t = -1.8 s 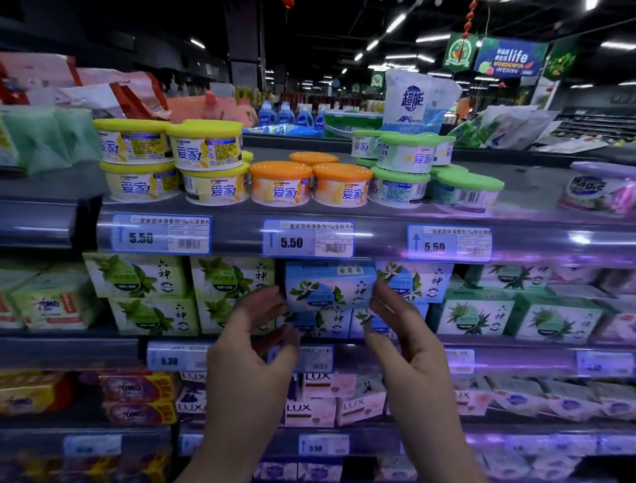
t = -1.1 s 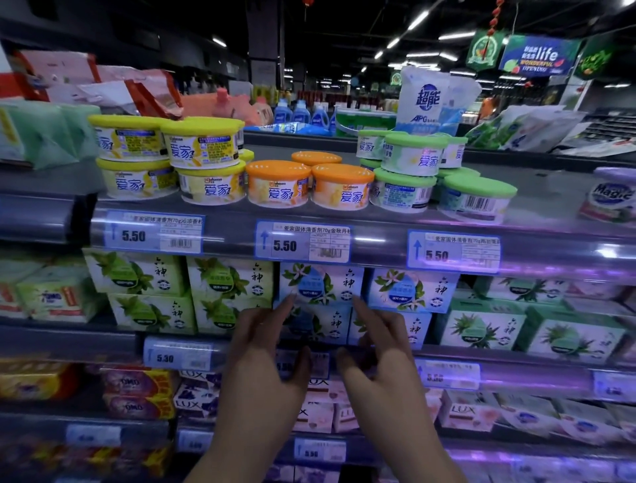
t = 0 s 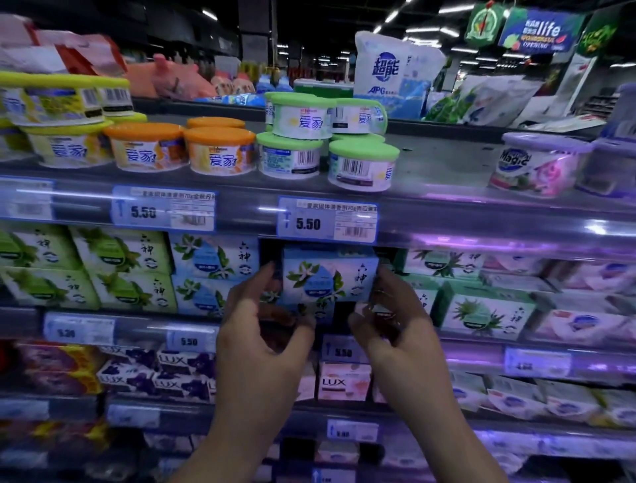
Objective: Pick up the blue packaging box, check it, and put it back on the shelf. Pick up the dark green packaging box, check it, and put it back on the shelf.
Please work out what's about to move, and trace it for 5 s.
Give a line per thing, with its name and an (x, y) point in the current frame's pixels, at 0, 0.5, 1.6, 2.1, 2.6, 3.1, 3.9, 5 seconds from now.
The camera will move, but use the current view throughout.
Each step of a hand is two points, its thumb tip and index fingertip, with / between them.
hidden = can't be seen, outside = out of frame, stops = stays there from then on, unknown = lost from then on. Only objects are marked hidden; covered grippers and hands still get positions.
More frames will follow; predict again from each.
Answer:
blue soap box: (329, 278) (390, 345) (481, 446) (428, 406) (432, 384) (373, 321) (315, 265) (301, 262)
dark green soap box: (412, 296) (412, 296) (412, 296) (412, 296) (412, 296) (412, 296) (412, 296) (401, 303)
left hand: (307, 314)/(280, 267) (359, 351)/(342, 296) outside/(486, 396) (355, 384)/(392, 386) (410, 425)/(377, 379) (324, 358)/(314, 309) (293, 323)/(289, 275) (387, 339)/(374, 286)
right hand: (349, 314)/(365, 266) (428, 372)/(428, 289) (500, 428)/(488, 401) (551, 423)/(515, 386) (469, 411)/(502, 388) (415, 369)/(446, 315) (349, 308)/(355, 264) (434, 346)/(444, 304)

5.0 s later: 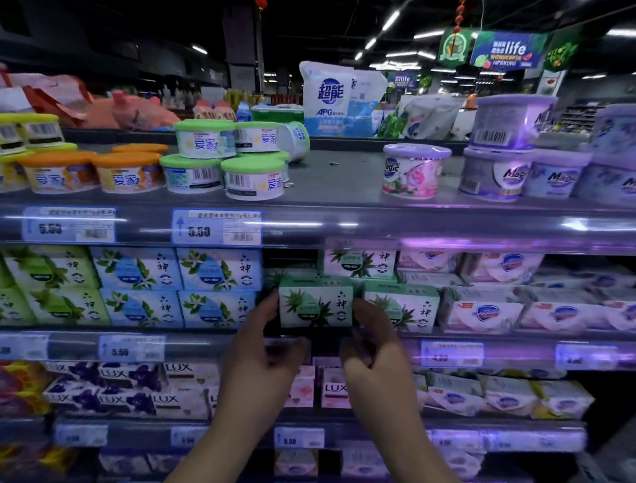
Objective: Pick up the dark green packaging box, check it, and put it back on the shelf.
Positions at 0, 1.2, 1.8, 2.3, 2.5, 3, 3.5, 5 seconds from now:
dark green soap box: (316, 303) (344, 363) (351, 349) (365, 344) (364, 340) (324, 309) (303, 303) (305, 307)
dark green soap box: (400, 307) (400, 307) (400, 307) (400, 307) (400, 307) (400, 307) (400, 307) (460, 315)
left hand: (302, 337)/(285, 287) (331, 380)/(324, 341) (314, 357)/(316, 330) (358, 378)/(304, 316) (353, 358)/(318, 315) (281, 326)/(285, 303) (279, 339)/(270, 301) (454, 324)/(439, 303)
right hand: (344, 341)/(348, 301) (411, 338)/(388, 335) (394, 385)/(427, 336) (388, 361)/(396, 315) (388, 360)/(395, 324) (367, 330)/(363, 311) (340, 330)/(336, 304) (488, 326)/(496, 293)

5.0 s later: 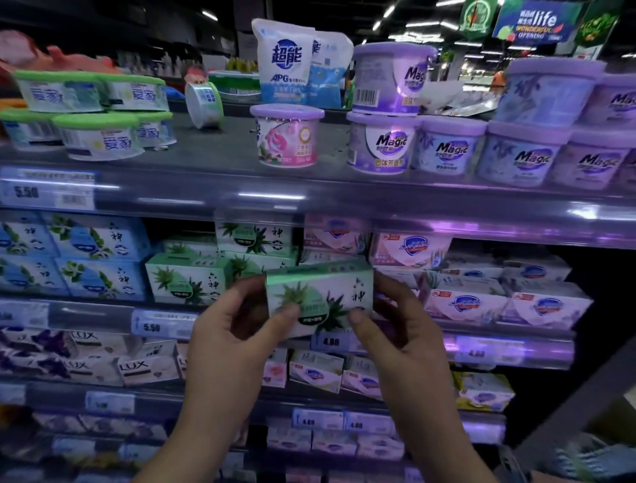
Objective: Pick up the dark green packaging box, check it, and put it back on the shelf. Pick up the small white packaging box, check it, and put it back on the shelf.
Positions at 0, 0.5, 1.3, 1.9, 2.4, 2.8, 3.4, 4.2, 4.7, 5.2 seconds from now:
dark green soap box: (320, 299) (382, 327) (393, 342) (345, 344) (315, 328) (322, 327) (300, 299) (280, 288) stops
small white Safeguard soap box: (399, 280) (399, 280) (399, 280) (399, 280) (399, 280) (399, 280) (399, 280) (399, 280) (377, 296) (401, 307)
left hand: (295, 308)/(284, 284) (372, 337)/(352, 315) (345, 341)/(346, 297) (347, 383)/(305, 298) (260, 349)/(284, 330) (268, 347)/(259, 324) (261, 312)/(252, 282) (264, 330)/(250, 279) (362, 339)/(334, 278) (396, 345)/(366, 289)
right hand: (345, 312)/(362, 277) (413, 360)/(432, 292) (439, 390)/(471, 321) (418, 347)/(386, 357) (349, 370)/(356, 327) (364, 366)/(385, 360) (350, 323)/(344, 291) (313, 334)/(320, 297) (406, 344)/(420, 297) (435, 355)/(449, 291)

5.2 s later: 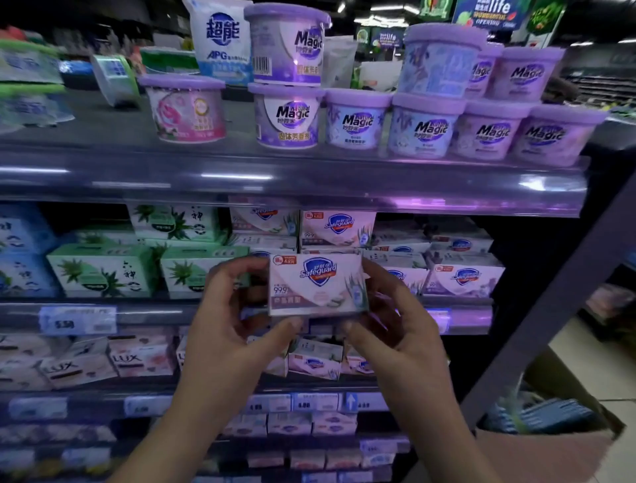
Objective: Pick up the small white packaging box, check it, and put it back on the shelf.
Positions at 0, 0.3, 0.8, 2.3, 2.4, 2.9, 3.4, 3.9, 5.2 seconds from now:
small white Safeguard soap box: (317, 284) (320, 298) (323, 302) (297, 319) (301, 316) (299, 268) (292, 276) stops
small white Safeguard soap box: (399, 274) (399, 274) (399, 274) (399, 274) (399, 274) (399, 274) (399, 274) (399, 274) (423, 317)
left hand: (301, 320)/(273, 267) (276, 297)/(292, 292) (269, 302)/(298, 283) (246, 296)/(257, 299) (259, 301)/(261, 291) (259, 295)/(256, 247) (270, 310)/(251, 267) (374, 318)/(362, 258) (388, 318)/(386, 316)
right hand: (346, 327)/(357, 265) (365, 326)/(366, 279) (356, 333)/(366, 276) (355, 309)/(349, 316) (352, 311)/(349, 302) (335, 303)/(335, 267) (316, 306)/(327, 270) (408, 315)/(423, 279) (506, 348)/(483, 302)

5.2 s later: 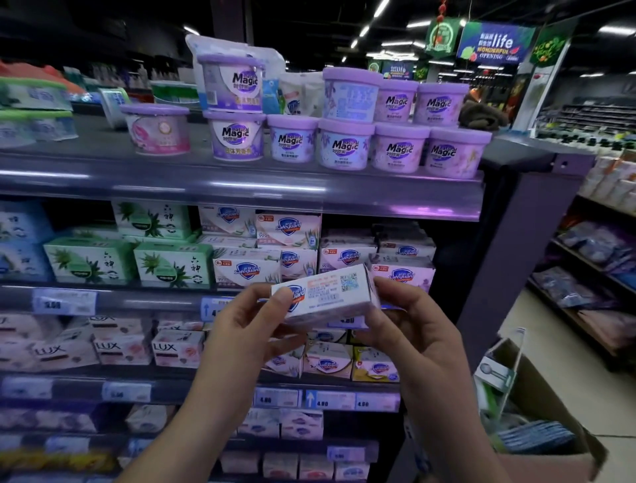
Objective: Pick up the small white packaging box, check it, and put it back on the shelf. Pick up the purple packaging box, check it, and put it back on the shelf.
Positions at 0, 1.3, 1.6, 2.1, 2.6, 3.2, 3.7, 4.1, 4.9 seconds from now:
small white Safeguard soap box: (324, 295) (326, 294) (326, 291) (319, 268) stops
purple Safeguard soap box: (402, 275) (402, 275) (402, 275) (402, 275) (402, 275) (402, 275) (406, 272) (386, 300) (355, 296)
left hand: (288, 291)/(294, 293) (287, 318)/(268, 303) (285, 299)/(281, 282) (295, 299)/(286, 258) (306, 306)/(301, 270) (382, 320)/(354, 262) (392, 306)/(381, 250) (374, 312)/(346, 278) (343, 307)/(323, 273)
right hand: (373, 315)/(372, 283) (356, 319)/(372, 298) (359, 310)/(365, 280) (341, 301)/(347, 260) (332, 307)/(341, 269) (405, 317)/(422, 275) (425, 320)/(439, 271) (427, 317)/(428, 284) (378, 315)/(395, 300)

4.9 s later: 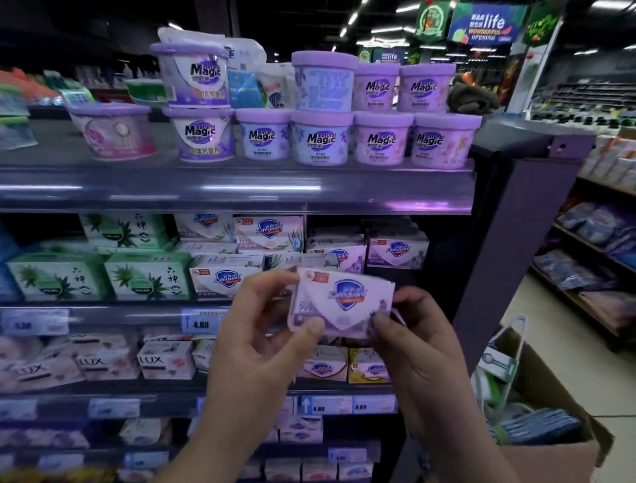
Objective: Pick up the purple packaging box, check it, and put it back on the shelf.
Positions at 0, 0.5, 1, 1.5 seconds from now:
purple Safeguard soap box: (342, 302) (324, 311) (354, 304) (389, 275)
left hand: (325, 319)/(302, 281) (289, 306)/(289, 296) (314, 306)/(316, 276) (361, 311)/(353, 259)
right hand: (366, 322)/(385, 305) (331, 326)/(361, 305) (396, 304)/(398, 303) (418, 293)/(418, 267)

